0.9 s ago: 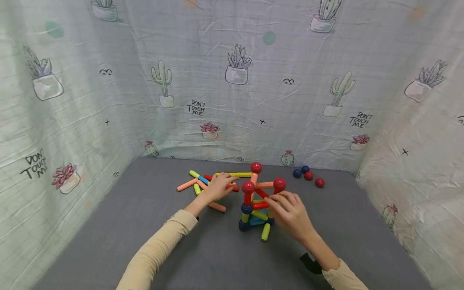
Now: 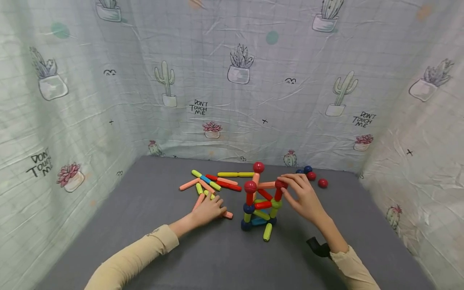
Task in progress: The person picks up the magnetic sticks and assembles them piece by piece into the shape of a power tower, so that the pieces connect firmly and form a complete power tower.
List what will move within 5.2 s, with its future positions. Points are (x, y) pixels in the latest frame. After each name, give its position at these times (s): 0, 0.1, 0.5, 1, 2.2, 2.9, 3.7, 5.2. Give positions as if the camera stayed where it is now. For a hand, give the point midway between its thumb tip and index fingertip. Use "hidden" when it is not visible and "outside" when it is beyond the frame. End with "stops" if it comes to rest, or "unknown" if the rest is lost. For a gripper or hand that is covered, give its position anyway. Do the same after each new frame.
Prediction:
long pink stick: (225, 213) (227, 211) hidden hidden (264, 192) stops
short lime-green stick: (268, 232) (268, 232) (268, 232) (268, 232) (268, 232) (269, 229) (297, 199) (271, 174)
left hand: (221, 212) (223, 210) (250, 209) (267, 192) (253, 189) (248, 207) (209, 198) (256, 180)
right hand: (279, 186) (279, 186) (279, 186) (279, 185) (273, 215) (266, 236) (298, 200) (271, 178)

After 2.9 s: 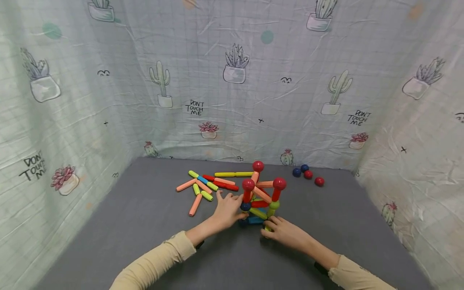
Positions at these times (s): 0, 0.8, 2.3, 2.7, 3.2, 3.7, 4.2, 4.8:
short lime-green stick: (267, 229) (295, 198) (267, 173) (261, 182) stops
left hand: (246, 207) (206, 199) (253, 180) (255, 183) (253, 182) (256, 180) (254, 180) (250, 180)
right hand: (264, 236) (296, 199) (268, 177) (258, 187) (260, 184) (270, 180) (278, 180) (261, 165)

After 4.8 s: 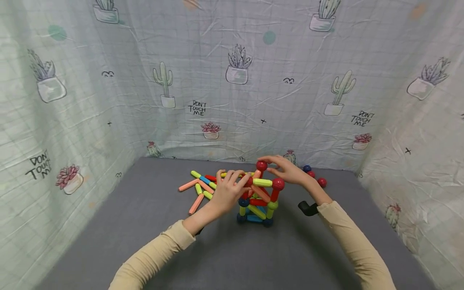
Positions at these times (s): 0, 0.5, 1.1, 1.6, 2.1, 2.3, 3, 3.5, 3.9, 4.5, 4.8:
left hand: (250, 181) (253, 171) (242, 177) (243, 185) unknown
right hand: (262, 166) (272, 174) (274, 176) (276, 177) (277, 177) (277, 177) (277, 177) (277, 178) (279, 179) (273, 191) (276, 192)

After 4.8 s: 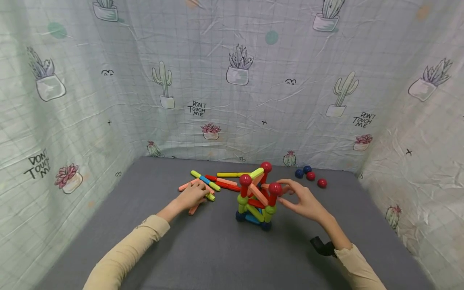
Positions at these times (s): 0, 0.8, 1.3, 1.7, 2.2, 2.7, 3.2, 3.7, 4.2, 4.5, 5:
short lime-green stick: (210, 197) (211, 189) (243, 179) (264, 184) (263, 184) (255, 174) stops
left hand: (208, 198) (208, 191) (242, 180) (260, 183) (258, 184) (247, 183) (244, 181) (242, 170) (208, 191) (203, 187) (194, 191)
right hand: (277, 193) (274, 192) (275, 190) (277, 191) (277, 190) (277, 171) (269, 170) (274, 184) stops

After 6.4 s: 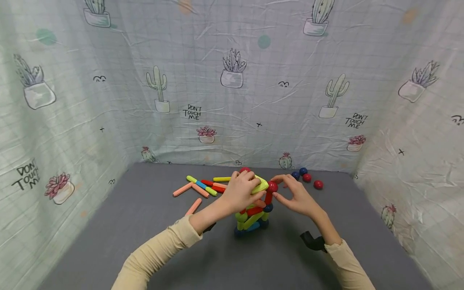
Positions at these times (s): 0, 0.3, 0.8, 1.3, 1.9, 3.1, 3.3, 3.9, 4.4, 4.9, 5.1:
short lime-green stick: (211, 191) (211, 191) (211, 191) (211, 191) (211, 191) (210, 195) (208, 190) (236, 177) (243, 175) stops
left hand: (261, 191) (261, 191) (259, 193) (243, 192) (198, 186) (206, 195) (206, 191) (237, 181) (238, 188) (228, 182) (221, 191)
right hand: (271, 188) (271, 188) (271, 189) (269, 196) (272, 197) (271, 197) (272, 197) (272, 197) (271, 197) (278, 198) (278, 198)

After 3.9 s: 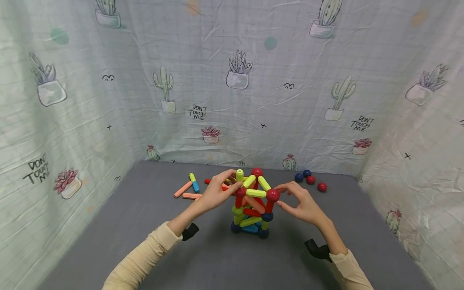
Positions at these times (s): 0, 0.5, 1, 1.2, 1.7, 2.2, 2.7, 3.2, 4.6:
short red stick: (232, 192) (232, 192) (232, 192) (232, 192) (228, 197) (231, 174) (269, 162) stops
short red stick: (222, 188) (222, 188) (222, 188) (226, 190) (226, 177) (227, 161) (270, 145) (270, 145) (283, 185)
left hand: (241, 181) (242, 188) (231, 182) (224, 191) (221, 197) (231, 169) (271, 155) (268, 156) (268, 158)
right hand: (276, 198) (275, 198) (281, 199) (282, 199) (284, 198) (285, 199) (284, 197) (274, 150) (297, 172)

